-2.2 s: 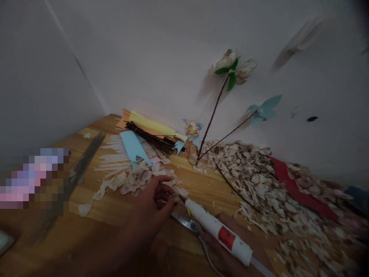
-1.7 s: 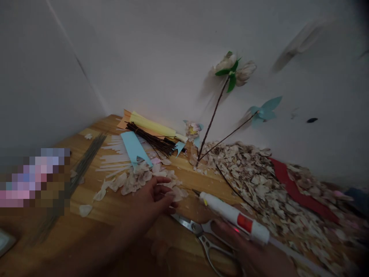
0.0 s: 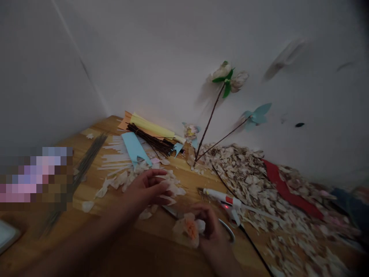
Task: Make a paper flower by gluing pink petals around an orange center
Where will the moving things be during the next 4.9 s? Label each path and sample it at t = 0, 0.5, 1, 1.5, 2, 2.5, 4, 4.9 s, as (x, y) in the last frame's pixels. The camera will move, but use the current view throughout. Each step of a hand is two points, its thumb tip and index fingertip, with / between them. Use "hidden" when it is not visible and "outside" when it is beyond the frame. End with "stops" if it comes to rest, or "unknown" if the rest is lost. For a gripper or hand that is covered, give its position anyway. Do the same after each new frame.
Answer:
pink paper flower with orange center: (189, 229) (200, 215) (204, 213) (200, 212) (201, 212) (200, 223) (201, 217) (195, 220)
pale pink petal: hidden (171, 187) (177, 198) (178, 201) (174, 192) (173, 194) (182, 211) (186, 215)
left hand: (173, 183)/(167, 175) (174, 184)/(168, 174) (178, 197)/(175, 181) (178, 199)/(176, 185) (172, 189)/(170, 179) (172, 191)/(171, 179) (182, 209)/(181, 196) (187, 213)/(184, 198)
right hand: (183, 229)/(190, 211) (192, 218)/(205, 205) (202, 216)/(218, 209) (201, 216)/(215, 209) (193, 218)/(205, 206) (187, 228)/(198, 217) (198, 221)/(207, 219) (195, 226)/(204, 222)

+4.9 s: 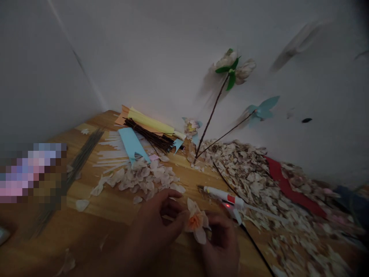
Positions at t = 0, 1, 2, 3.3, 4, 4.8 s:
pink paper flower with orange center: (195, 221) (193, 223) (191, 220) (195, 208) (192, 229) (187, 248)
left hand: (187, 213)/(183, 197) (192, 212)/(182, 200) (178, 199)/(178, 195) (193, 223)/(183, 213) (192, 239)/(184, 223) (194, 249)/(187, 234)
right hand: (195, 226)/(204, 222) (197, 226)/(204, 226) (197, 224)/(206, 223) (192, 221)/(198, 220) (188, 231)/(208, 221) (190, 240)/(209, 235)

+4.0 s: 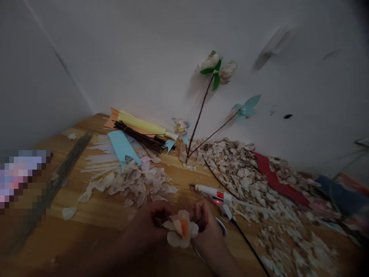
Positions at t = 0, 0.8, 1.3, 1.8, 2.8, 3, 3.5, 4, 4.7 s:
pink paper flower with orange center: (182, 228) (176, 247) (176, 240) (177, 223) (172, 220) (171, 220) (171, 218) (171, 220) (157, 236)
left hand: (181, 238)/(174, 223) (183, 248)/(176, 234) (177, 243)/(170, 218) (163, 248)/(172, 212) (171, 221)/(170, 203) (169, 221)/(170, 203) (169, 219)/(169, 203) (170, 220)/(168, 202) (157, 189)/(154, 182)
right hand: (177, 231)/(197, 219) (180, 239)/(198, 233) (181, 235)/(200, 229) (187, 220)/(199, 226) (182, 221)/(184, 227) (181, 222)/(182, 226) (182, 221)/(183, 225) (182, 221)/(185, 222) (172, 233)/(169, 229)

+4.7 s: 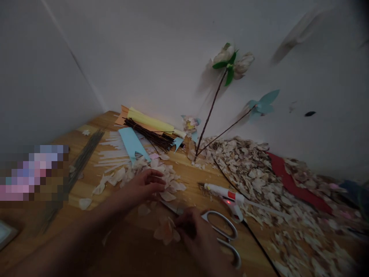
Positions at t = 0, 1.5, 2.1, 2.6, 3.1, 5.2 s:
left hand: (167, 185)/(163, 178) (149, 173)/(148, 176) (146, 167)/(148, 164) (142, 163)/(144, 161) (145, 167)/(148, 163) (179, 195)/(173, 190)
right hand: (180, 229)/(178, 225) (169, 200)/(173, 197) (163, 192)/(158, 182) (168, 184)/(167, 174) (154, 210)/(143, 206) unknown

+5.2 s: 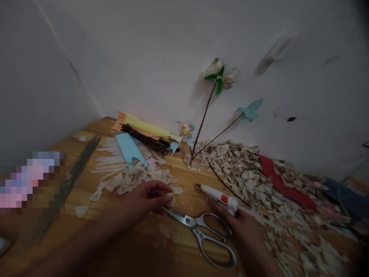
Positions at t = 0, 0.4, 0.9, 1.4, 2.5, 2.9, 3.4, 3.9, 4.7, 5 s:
white hot glue gun: hidden (223, 223) (222, 225) (222, 226) (224, 226) (222, 224) (221, 208) (220, 197) stops
pink paper flower with orange center: (165, 236) (165, 236) (165, 236) (165, 236) (165, 236) (165, 236) (165, 236) (165, 236) (165, 235) (178, 226)
pale pink petal: (171, 200) (172, 197) (173, 199) (173, 199) (174, 199) (175, 199) (174, 198) (171, 193) (168, 190) (164, 184)
left hand: (177, 197)/(171, 193) (177, 192)/(170, 191) (180, 195)/(172, 192) (178, 195)/(171, 193) (180, 195)/(173, 193) (179, 195)/(172, 193) (178, 193)/(172, 192) (174, 188)/(168, 187) (171, 186)/(167, 184) (167, 180)/(163, 179)

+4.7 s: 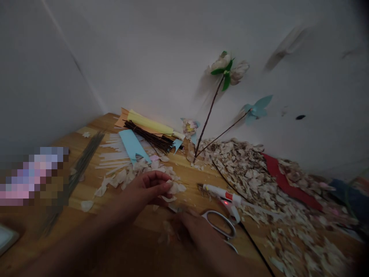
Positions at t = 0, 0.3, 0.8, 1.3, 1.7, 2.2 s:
pink paper flower with orange center: (168, 232) (181, 223) (203, 199) (208, 196) (208, 195) (199, 202)
right hand: (184, 231)/(175, 232) (185, 225)/(192, 216) (195, 207)/(207, 193) (201, 201)/(208, 193) (200, 200)/(215, 192) (199, 208)/(215, 192)

